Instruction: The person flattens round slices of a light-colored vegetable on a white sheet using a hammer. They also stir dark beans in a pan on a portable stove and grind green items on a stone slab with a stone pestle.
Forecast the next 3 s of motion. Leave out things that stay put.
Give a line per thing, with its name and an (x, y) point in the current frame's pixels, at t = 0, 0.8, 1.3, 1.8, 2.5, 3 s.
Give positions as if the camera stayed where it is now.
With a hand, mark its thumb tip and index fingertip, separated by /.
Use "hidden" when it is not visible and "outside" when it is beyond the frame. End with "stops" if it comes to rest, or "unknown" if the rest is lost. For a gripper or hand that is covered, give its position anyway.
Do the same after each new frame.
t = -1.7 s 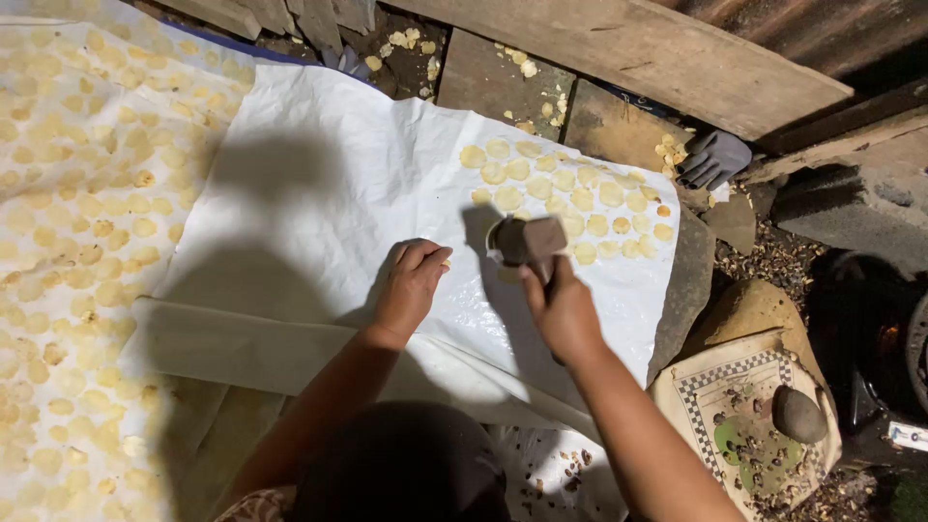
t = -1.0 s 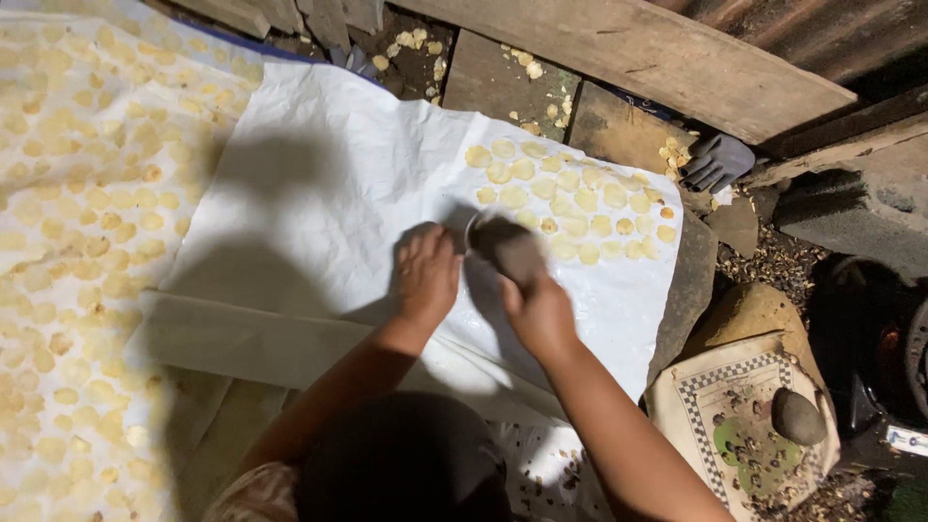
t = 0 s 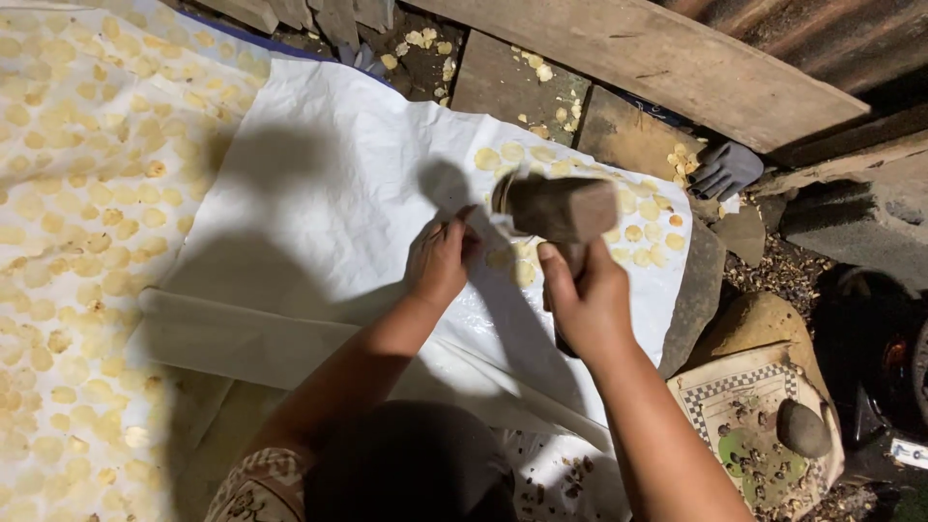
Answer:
hammer with brown handle: (563, 232) (509, 222) (540, 213) (487, 218) (511, 261) (610, 290)
left hand: (468, 244)/(465, 208) (436, 274)/(444, 268) (462, 228)/(456, 192) (431, 240)/(427, 206) (432, 249)/(432, 213) (429, 256)/(436, 218)
right hand: (545, 254)/(560, 269) (494, 236)/(518, 242) (520, 236)/(536, 252) (474, 238)/(501, 240) (501, 284)/(528, 284) (597, 303)/(611, 319)

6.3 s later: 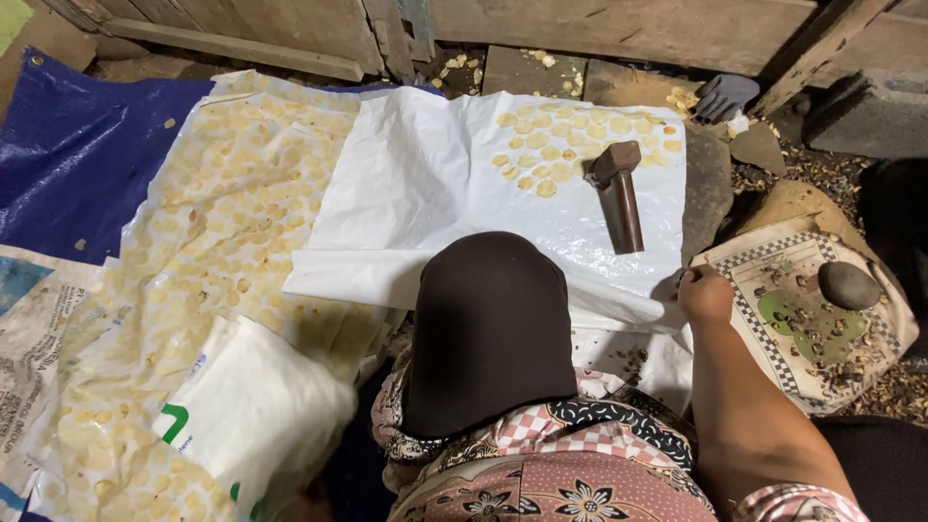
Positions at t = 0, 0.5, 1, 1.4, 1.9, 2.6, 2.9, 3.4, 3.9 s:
right hand: (690, 274)/(691, 274) (751, 250)/(746, 260) outside outside outside outside outside outside outside

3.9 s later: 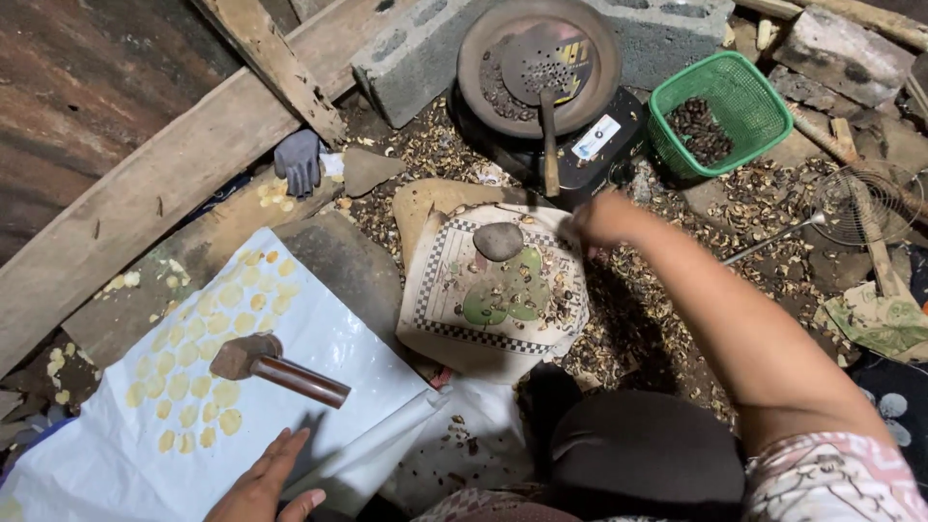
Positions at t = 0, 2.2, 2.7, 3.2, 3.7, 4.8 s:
perforated metal ladle: (545, 87) (613, 16) (556, 88) (566, 49) (548, 65) (553, 79)
left hand: (316, 499)/(300, 436) (342, 454)/(343, 429) (450, 318)/(440, 287) (470, 356)/(443, 286) (472, 358)/(444, 286) (463, 352)/(442, 288)
right hand: (569, 208)/(577, 239) (643, 139)/(652, 117) (597, 151)/(597, 142) (620, 151)/(622, 120) (595, 152)/(594, 129) (626, 239)/(635, 228)

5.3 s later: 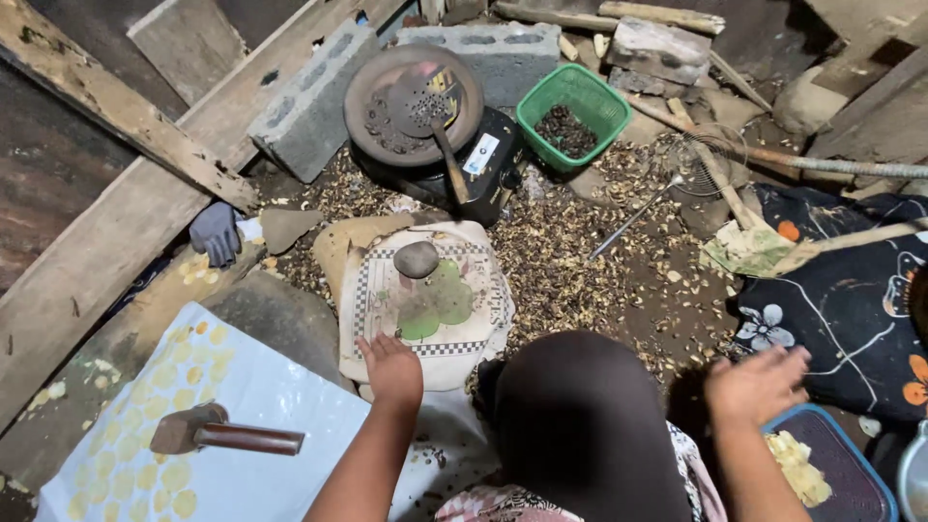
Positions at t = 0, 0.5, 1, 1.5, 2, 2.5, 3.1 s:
blue plastic basket of chips: (819, 467) (818, 471) (688, 347) (705, 350) (663, 213) (612, 209) (612, 209)
red plastic basket: hidden hidden hidden (626, 328) (626, 328) (673, 328) (574, 318)
left hand: (402, 360)/(389, 341) (399, 357)/(385, 339) (396, 357)/(388, 338) (403, 359)/(390, 337) (400, 356)/(392, 340) (401, 352)/(391, 336) (488, 361)/(473, 310)
right hand: (726, 357)/(784, 347) (738, 414)/(753, 420) (638, 375)/(641, 350) (665, 363)/(674, 366) (639, 234)/(642, 243) (638, 339)/(618, 309) (606, 283)/(606, 284)

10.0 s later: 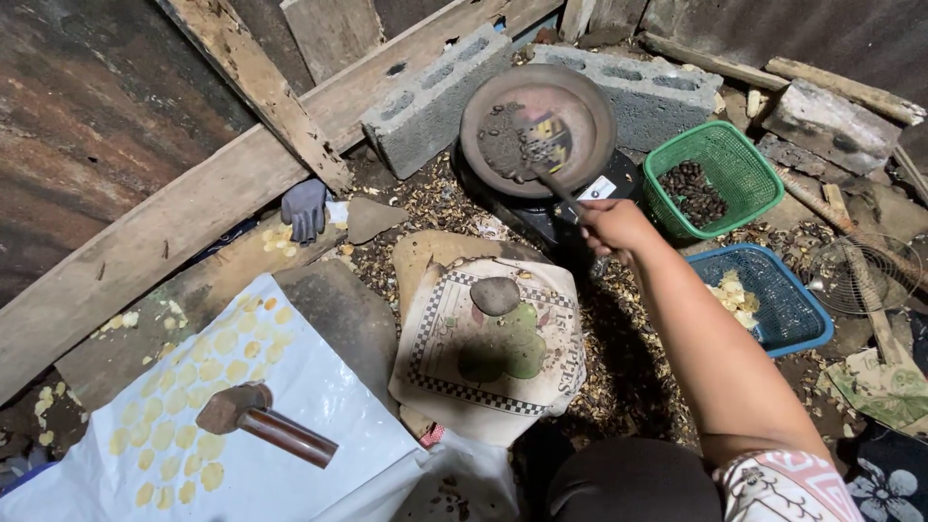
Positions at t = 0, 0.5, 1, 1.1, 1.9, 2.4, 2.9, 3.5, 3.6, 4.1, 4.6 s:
perforated metal ladle: (536, 157) (532, 124) (576, 102) (560, 106) (558, 148) (561, 142) (548, 148) (540, 147) (525, 155) (522, 161) (471, 276)
right hand: (581, 215)/(578, 205) (591, 222)/(589, 191) (609, 208)/(616, 178) (603, 214)/(606, 180) (600, 220)/(589, 208) (607, 222)/(599, 209) (603, 227)/(599, 213) (592, 231)/(598, 218) (592, 233)/(597, 219) (599, 241)/(598, 228) (613, 324)/(605, 301)

